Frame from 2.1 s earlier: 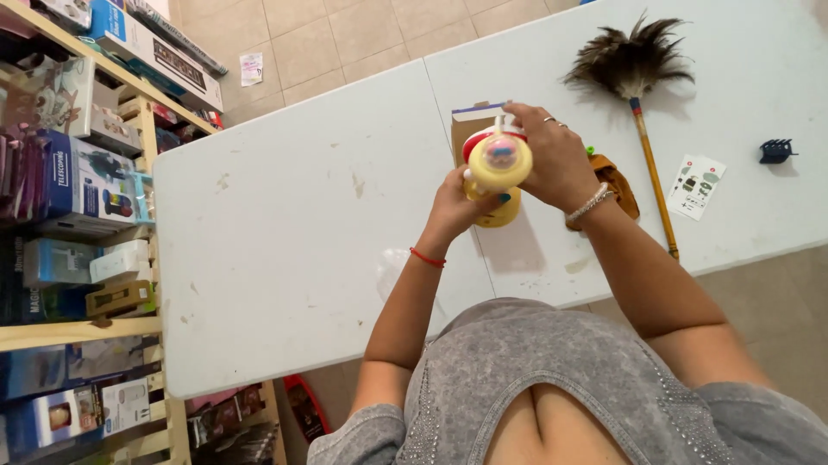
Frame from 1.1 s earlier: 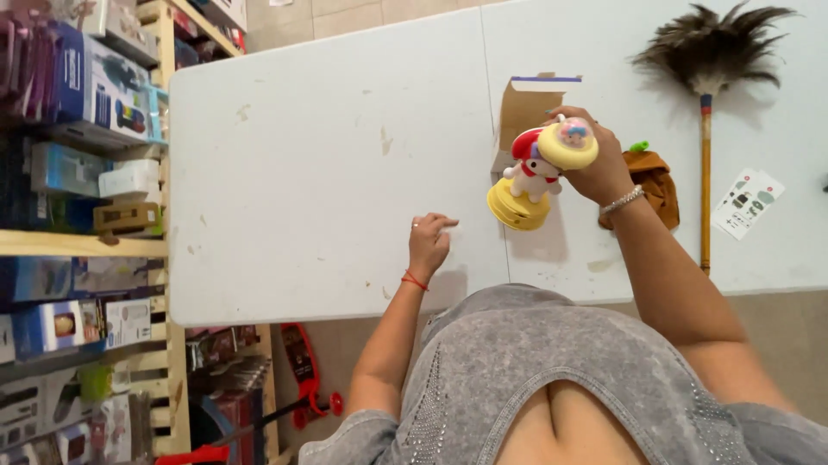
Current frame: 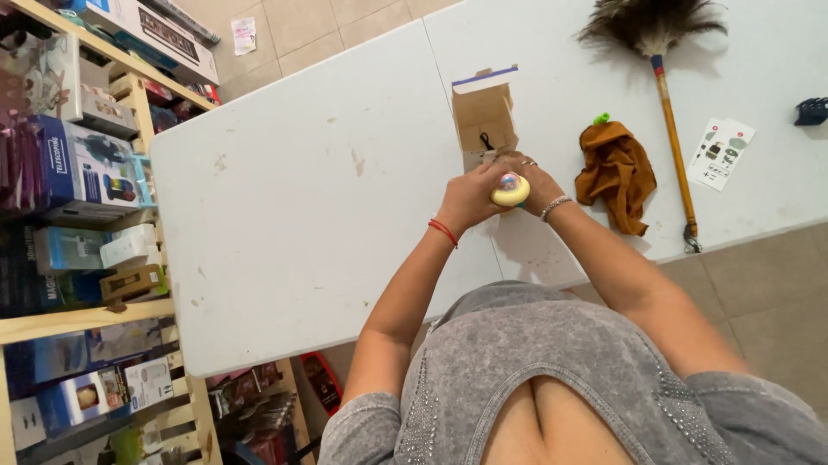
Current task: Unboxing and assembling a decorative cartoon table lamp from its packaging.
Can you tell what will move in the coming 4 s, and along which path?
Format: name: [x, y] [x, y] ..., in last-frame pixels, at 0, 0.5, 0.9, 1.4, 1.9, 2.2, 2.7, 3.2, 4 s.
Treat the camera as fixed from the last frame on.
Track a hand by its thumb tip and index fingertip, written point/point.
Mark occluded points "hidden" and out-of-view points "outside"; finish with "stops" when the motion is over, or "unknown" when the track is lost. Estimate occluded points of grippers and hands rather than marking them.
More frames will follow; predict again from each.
red-hooded cartoon figure lamp: [510, 189] [518, 184] [525, 183] [527, 184] [514, 184] [508, 183] [503, 183] [521, 173] [522, 172]
left hand: [518, 208]/[513, 171] [512, 210]/[521, 173] [529, 207]/[530, 169] [532, 208]/[529, 170] [482, 211]/[470, 155] [482, 230]/[459, 183] [489, 222]/[487, 187] [498, 199]/[510, 163] [484, 193]/[519, 161]
right hand: [502, 185]/[498, 173] [507, 202]/[510, 164] [515, 201]/[509, 162] [515, 204]/[512, 164] [539, 194]/[537, 154] [510, 206]/[504, 162] [500, 205]/[499, 170] [505, 199]/[511, 158] [506, 194]/[510, 156]

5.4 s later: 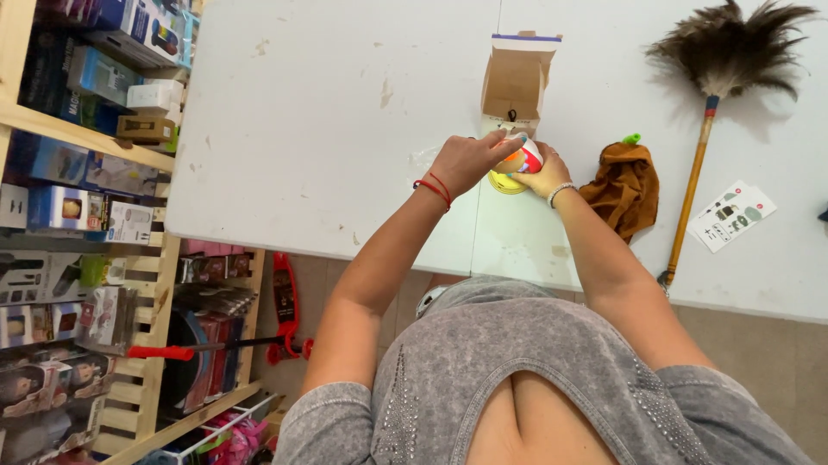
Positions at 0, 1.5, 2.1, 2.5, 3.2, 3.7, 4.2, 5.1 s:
red-hooded cartoon figure lamp: [521, 156] [520, 160] [547, 175] [574, 163] [559, 122] [558, 87] [555, 51] [638, 5]
round yellow lamp base: [507, 182] [510, 184] [518, 209] [531, 216] [521, 207] [514, 189] [516, 175] [490, 178]
clear plastic bag: hidden hidden hidden [494, 269] [490, 261] [481, 245] [483, 231] [456, 230]
left hand: [483, 161]/[522, 144] [477, 170]/[501, 132] [465, 191]/[458, 176] [526, 243]/[522, 180] [512, 222]/[518, 169] [510, 197]/[516, 158] [513, 183]/[518, 141] [468, 178]/[497, 145]
right hand: [508, 178]/[529, 145] [513, 182]/[531, 147] [530, 193]/[539, 168] [550, 185]/[554, 159] [544, 158]/[561, 129] [556, 138]/[567, 117] [563, 120]/[568, 102] [645, 102]/[636, 84]

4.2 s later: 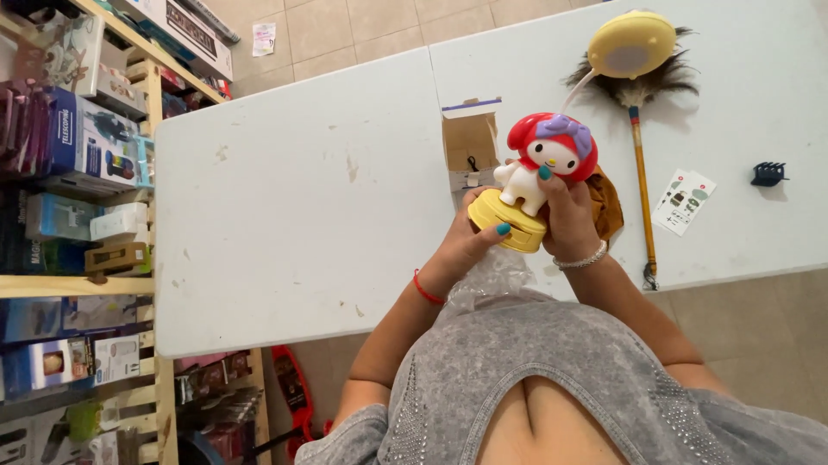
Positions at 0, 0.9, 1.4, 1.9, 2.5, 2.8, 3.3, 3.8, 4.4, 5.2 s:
red-hooded cartoon figure lamp: [550, 154] [615, 122] [566, 121] [541, 110] [520, 201] [511, 203] [499, 212] stops
round yellow lamp base: [507, 221] [484, 227] [476, 225] [470, 228] [457, 223] [445, 203] [437, 194] [429, 169] [443, 181] [491, 231]
clear plastic bag: [493, 278] [468, 283] [459, 281] [450, 285] [445, 281] [441, 261] [444, 257] [483, 205] [539, 171] [537, 159]
left hand: [510, 231]/[497, 189] [468, 236]/[479, 196] [451, 232]/[477, 191] [444, 236]/[476, 193] [435, 227]/[454, 180] [416, 211]/[440, 173] [405, 194]/[432, 171] [423, 182]/[403, 155] [437, 211]/[411, 152] [459, 260]/[515, 178]
right hand: [537, 169]/[534, 150] [602, 142]/[586, 125] [565, 158]/[551, 143] [517, 184]/[526, 171] [518, 225]/[529, 229] [522, 227]/[530, 227] [532, 205]/[556, 194] [516, 181]/[517, 180] [604, 151]/[600, 150] [597, 153]/[581, 152]

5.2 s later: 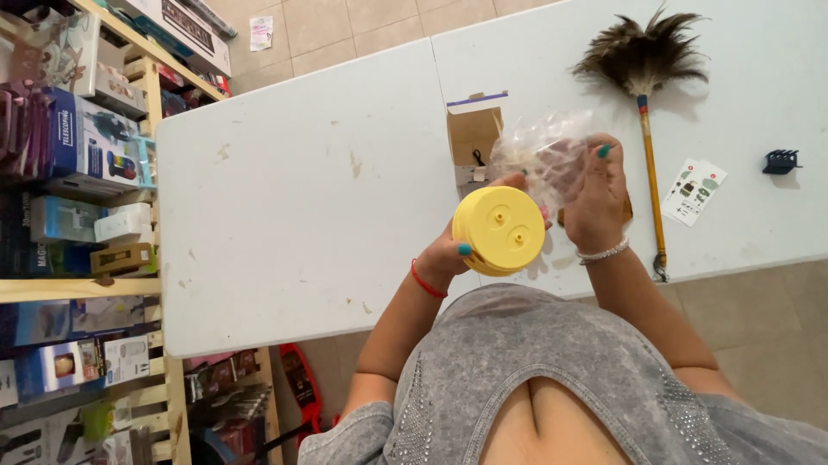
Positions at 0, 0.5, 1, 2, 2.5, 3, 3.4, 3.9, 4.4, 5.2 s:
round yellow lamp base: [499, 230] [483, 221] [502, 195] [484, 198] [476, 197] [475, 201] [469, 188] [469, 181] [494, 201] [449, 200]
clear plastic bag: [546, 155] [532, 145] [536, 123] [533, 111] [518, 115] [529, 124] [479, 105] [499, 117] [473, 92] [488, 113]
brown cleaning cloth: [618, 212] [597, 193] [571, 177] [553, 159] [542, 176] [530, 182] [491, 209] [500, 178] [447, 274] [606, 232]
left hand: [468, 260]/[523, 175] [431, 247]/[506, 166] [480, 205]/[508, 142] [444, 201]/[498, 142] [441, 202]/[489, 146] [439, 205]/[494, 151] [465, 201]/[465, 137] [409, 159]/[508, 145] [525, 258]/[475, 143] [406, 199]/[454, 143]
right hand: [607, 147]/[591, 146] [598, 231]/[602, 216] [550, 195]/[561, 182] [533, 170]/[536, 170] [514, 203]/[503, 202] [512, 227]/[510, 223] [506, 176]/[512, 177] [471, 285]/[470, 271] [525, 195]/[505, 157] [581, 162]/[595, 151]

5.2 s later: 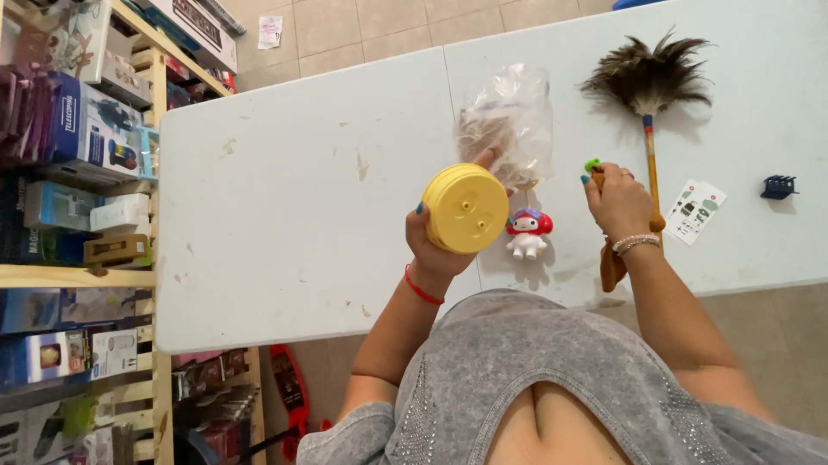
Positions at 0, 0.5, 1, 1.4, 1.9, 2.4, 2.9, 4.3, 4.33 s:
round yellow lamp base: [464, 208] [460, 206] [463, 203] [515, 236] [507, 210] [492, 187] [507, 167] [519, 219] [519, 219]
clear plastic bag: [508, 125] [516, 134] [518, 155] [510, 165] [535, 131] [526, 149] [499, 146] [519, 172] [519, 169]
brown cleaning cloth: [616, 248] [604, 223] stops
left hand: [422, 205]/[472, 152] [416, 193]/[471, 155] [426, 189]/[449, 154] [496, 227]/[535, 188] [484, 199]/[499, 188] [448, 171]/[476, 170] [481, 181]/[490, 174] [525, 232]/[513, 202] [522, 230]/[510, 200]
right hand: [588, 179]/[601, 170] [565, 162]/[573, 160] [581, 152]/[594, 157] [557, 154]/[567, 159] [548, 182]/[553, 182] [505, 236]/[499, 235] [528, 202]/[541, 194] [594, 165]/[603, 129] [590, 178]/[601, 141]

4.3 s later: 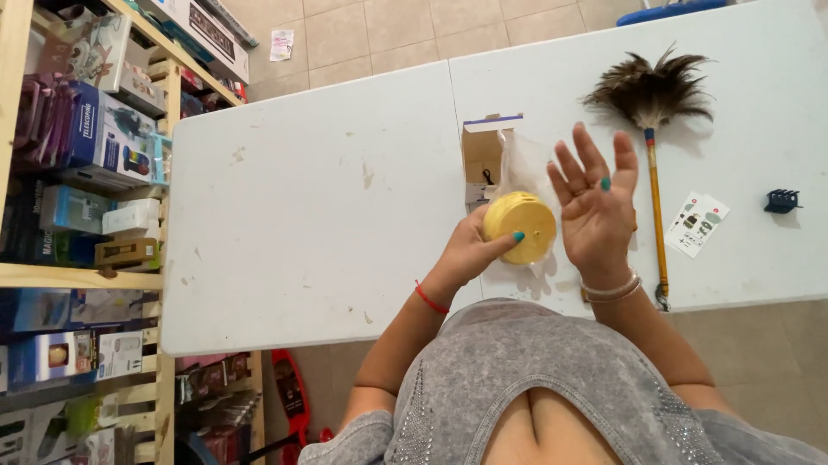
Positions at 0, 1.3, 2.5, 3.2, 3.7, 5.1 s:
round yellow lamp base: [520, 227] [448, 147] [484, 188] stops
clear plastic bag: [520, 178] [444, 141] hidden hidden hidden hidden
brown cleaning cloth: [626, 236] [626, 236] [626, 236] [626, 236] [626, 236] [595, 246]
left hand: [523, 238]/[511, 208] [455, 166]/[419, 139] [467, 147]/[467, 143] [484, 156]/[480, 157] [508, 232]/[503, 224] [557, 260]/[508, 210]
right hand: [590, 187]/[600, 150] [534, 196]/[555, 176] [514, 169]/[511, 172] [527, 175]/[531, 176] [512, 239]/[552, 234] [620, 252]/[632, 253]

